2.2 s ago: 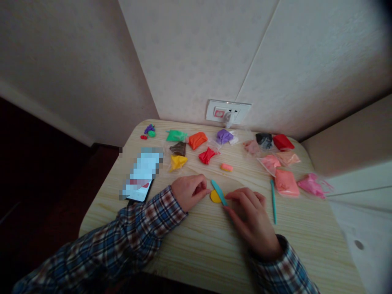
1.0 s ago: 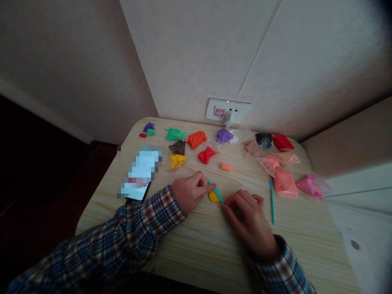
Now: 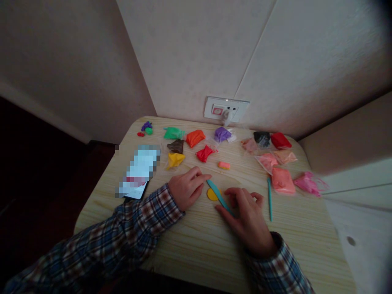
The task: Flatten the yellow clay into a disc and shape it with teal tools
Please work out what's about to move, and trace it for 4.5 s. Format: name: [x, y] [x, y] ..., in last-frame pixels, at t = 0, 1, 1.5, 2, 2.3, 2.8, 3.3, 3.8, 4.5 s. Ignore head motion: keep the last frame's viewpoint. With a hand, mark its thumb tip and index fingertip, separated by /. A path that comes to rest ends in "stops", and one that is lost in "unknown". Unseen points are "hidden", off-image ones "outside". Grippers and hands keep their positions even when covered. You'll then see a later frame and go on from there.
teal plastic clay knife: [221, 200] [222, 197] [228, 192] [226, 198] [224, 200] [228, 199] [226, 200] [226, 201] [224, 204]
left hand: [202, 184]/[211, 177] [201, 184]/[210, 179] [202, 186]/[210, 182] [203, 187]/[207, 187] [205, 188]/[202, 188] [204, 187]/[201, 188] [204, 187]/[198, 191] stops
right hand: [218, 205]/[224, 197] [226, 200]/[226, 199] [235, 196]/[232, 198] [233, 197]/[229, 202] [230, 199]/[228, 203] [235, 197]/[232, 203] [232, 197]/[230, 202] [232, 199]/[230, 204] [226, 202]/[229, 208]

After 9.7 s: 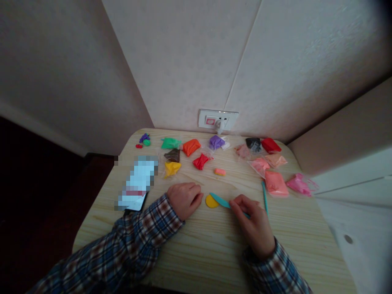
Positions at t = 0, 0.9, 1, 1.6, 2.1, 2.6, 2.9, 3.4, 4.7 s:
teal plastic clay knife: [227, 205] [222, 209] [222, 209] [223, 212] [222, 209] [222, 209] [222, 209] [222, 213] [224, 210]
right hand: [229, 201]/[232, 213] [226, 205]/[229, 216] [226, 205]/[229, 216] [225, 208]/[229, 219] [225, 205]/[228, 217] [225, 204]/[228, 215] [225, 203]/[229, 216] [224, 208]/[228, 219] [228, 209]/[231, 215]

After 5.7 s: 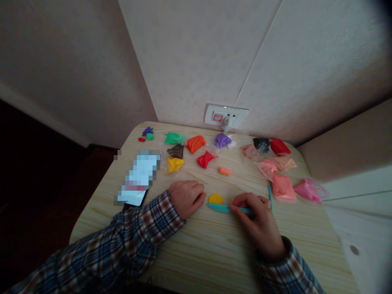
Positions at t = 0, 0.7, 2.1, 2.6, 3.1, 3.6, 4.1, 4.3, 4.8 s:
left hand: [204, 194]/[198, 198] [206, 193]/[200, 198] [207, 193]/[201, 199] [206, 193]/[200, 199] [207, 194]/[201, 200] [206, 193]/[200, 199] [207, 193]/[201, 200] [207, 193]/[201, 199] [211, 208]/[206, 209]
right hand: [230, 206]/[234, 207] [229, 207]/[236, 211] [230, 208]/[232, 209] [232, 209]/[231, 201] [233, 214]/[224, 203] stops

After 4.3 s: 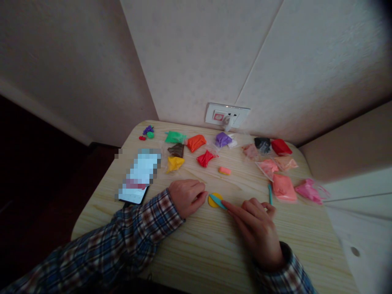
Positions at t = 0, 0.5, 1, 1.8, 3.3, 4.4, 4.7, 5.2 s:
teal plastic clay knife: [224, 207] [224, 206] [226, 206] [230, 204] [233, 194] [231, 196] stops
left hand: [206, 192]/[200, 198] [210, 207]/[205, 208] [211, 212]/[209, 211] [216, 212]/[212, 192] stops
right hand: [232, 211]/[222, 200] [234, 211]/[223, 200] [235, 210]/[224, 199] [238, 209]/[229, 200] [237, 195]/[232, 196] [235, 197]/[230, 197] stops

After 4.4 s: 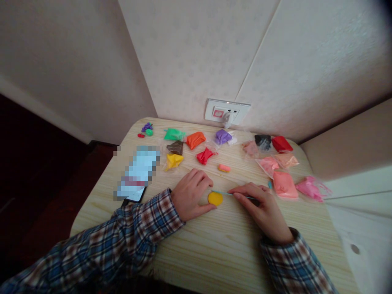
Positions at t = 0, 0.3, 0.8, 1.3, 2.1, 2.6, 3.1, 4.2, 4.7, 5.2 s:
teal plastic clay knife: [230, 194] [230, 194] [229, 194] [229, 193] [237, 194] [237, 196] [239, 197] [228, 200] [230, 198] [232, 199]
right hand: [234, 194]/[230, 194] [233, 194]/[228, 194] [233, 194]/[228, 194] [233, 194]/[227, 194] [241, 197]/[235, 195] [241, 200]/[234, 196] [245, 202]/[239, 197] [233, 204]/[230, 204] stops

